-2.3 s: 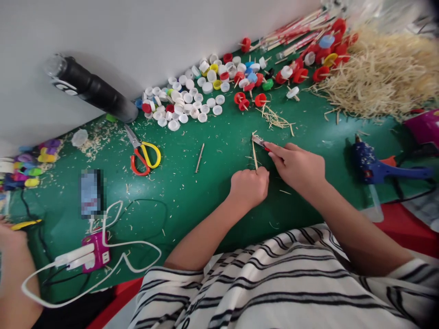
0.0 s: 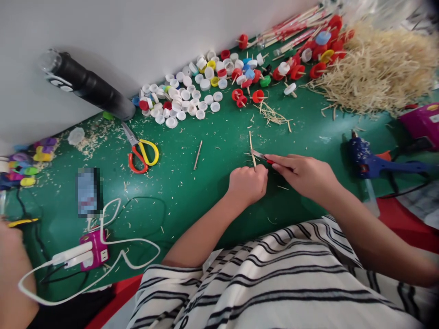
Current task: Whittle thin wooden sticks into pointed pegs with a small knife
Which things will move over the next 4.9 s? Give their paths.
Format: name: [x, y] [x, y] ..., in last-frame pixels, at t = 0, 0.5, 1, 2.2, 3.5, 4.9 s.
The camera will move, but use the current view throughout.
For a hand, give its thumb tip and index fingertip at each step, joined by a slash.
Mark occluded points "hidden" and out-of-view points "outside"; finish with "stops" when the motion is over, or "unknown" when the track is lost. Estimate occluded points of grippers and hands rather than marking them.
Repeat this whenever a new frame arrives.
small red utility knife: [270, 161] [263, 150] [259, 147] [263, 137] [275, 159] [269, 159]
right hand: [276, 164]/[267, 156] [269, 154]/[262, 145] [266, 150]/[258, 141] [270, 141]/[263, 132] [281, 162]/[273, 153] [276, 161]/[267, 152]

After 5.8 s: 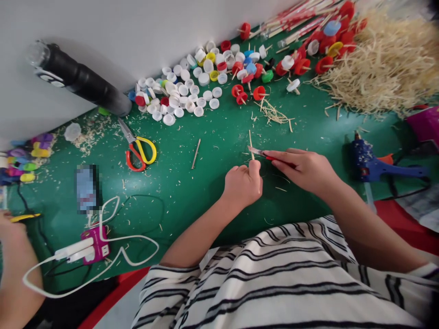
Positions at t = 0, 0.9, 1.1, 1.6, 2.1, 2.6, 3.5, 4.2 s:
small red utility knife: [270, 158] [266, 157] [265, 156] [263, 155] stops
left hand: [255, 172]/[255, 167] [279, 186]/[253, 169] [280, 187]/[252, 169] [278, 186]/[253, 170] [277, 185]/[253, 174] [266, 171]/[253, 174] [271, 174]/[254, 173] [278, 180]/[254, 174]

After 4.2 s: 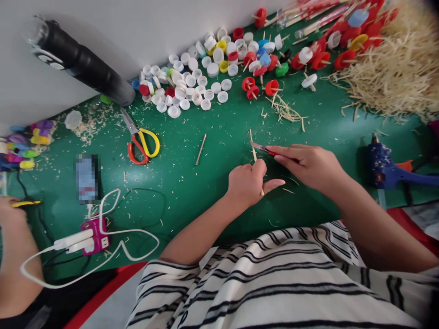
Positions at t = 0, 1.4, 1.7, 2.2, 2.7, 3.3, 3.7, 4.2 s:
small red utility knife: [271, 153] [271, 153] [269, 153] [265, 148] [263, 145] [265, 134] [273, 157] [268, 151]
left hand: [288, 181]/[260, 173] [273, 171]/[260, 174] stops
right hand: [278, 156]/[267, 147] [278, 157]/[269, 149] [277, 156]/[267, 147] [273, 152]/[265, 143] [270, 148]/[262, 139] [273, 138]/[266, 129] [281, 160]/[271, 151] [275, 155]/[267, 146]

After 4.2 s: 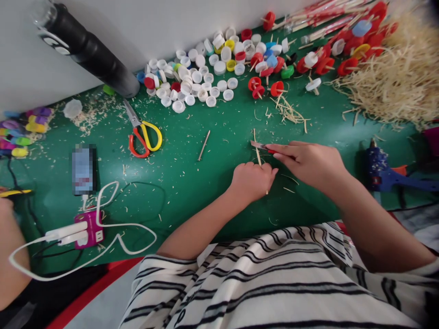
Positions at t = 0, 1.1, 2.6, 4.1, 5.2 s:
small red utility knife: [270, 151] [264, 144] [266, 145] [264, 140] [268, 129]
right hand: [278, 154]/[269, 146] [271, 147]/[265, 138] [272, 147]/[265, 138] [270, 144]/[264, 134] [272, 135]/[266, 125]

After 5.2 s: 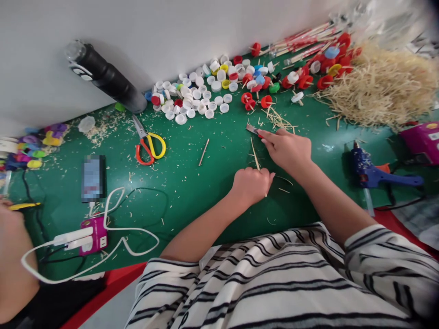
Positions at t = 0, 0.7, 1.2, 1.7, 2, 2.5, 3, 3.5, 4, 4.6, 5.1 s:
small red utility knife: [261, 136] [275, 156] [268, 158] [266, 155] [266, 147] [271, 150] [267, 160] [263, 160] [265, 158] [262, 156] [267, 157]
left hand: [273, 174]/[260, 179] [265, 171]/[261, 166] [270, 174]/[262, 172] [271, 174]/[263, 176] [272, 175]/[262, 178] [283, 179]/[263, 176] [290, 190]/[262, 172] [291, 192]/[262, 176] [287, 182]/[262, 173] [289, 189]/[261, 178] [271, 176]/[264, 174]
right hand: [265, 141]/[260, 133] [281, 160]/[274, 150] [274, 161]/[266, 153] [273, 159]/[265, 151] [272, 150]/[266, 142] [277, 154]/[269, 144] [274, 164]/[265, 155] [270, 163]/[262, 154] [272, 162]/[263, 153] [268, 159]/[260, 152] [274, 160]/[266, 152]

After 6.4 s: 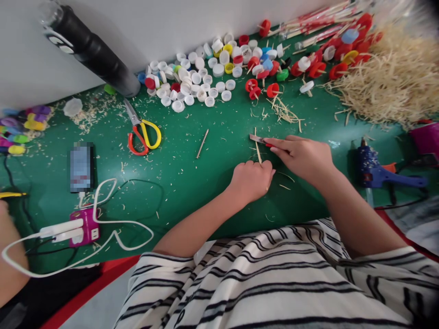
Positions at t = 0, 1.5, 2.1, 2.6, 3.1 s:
small red utility knife: [268, 144] [268, 140] [270, 134] [274, 153] [267, 143]
right hand: [274, 147]/[267, 139] [272, 144]/[268, 136] [275, 137]/[270, 129] [279, 158]/[271, 148] [273, 147]/[266, 138]

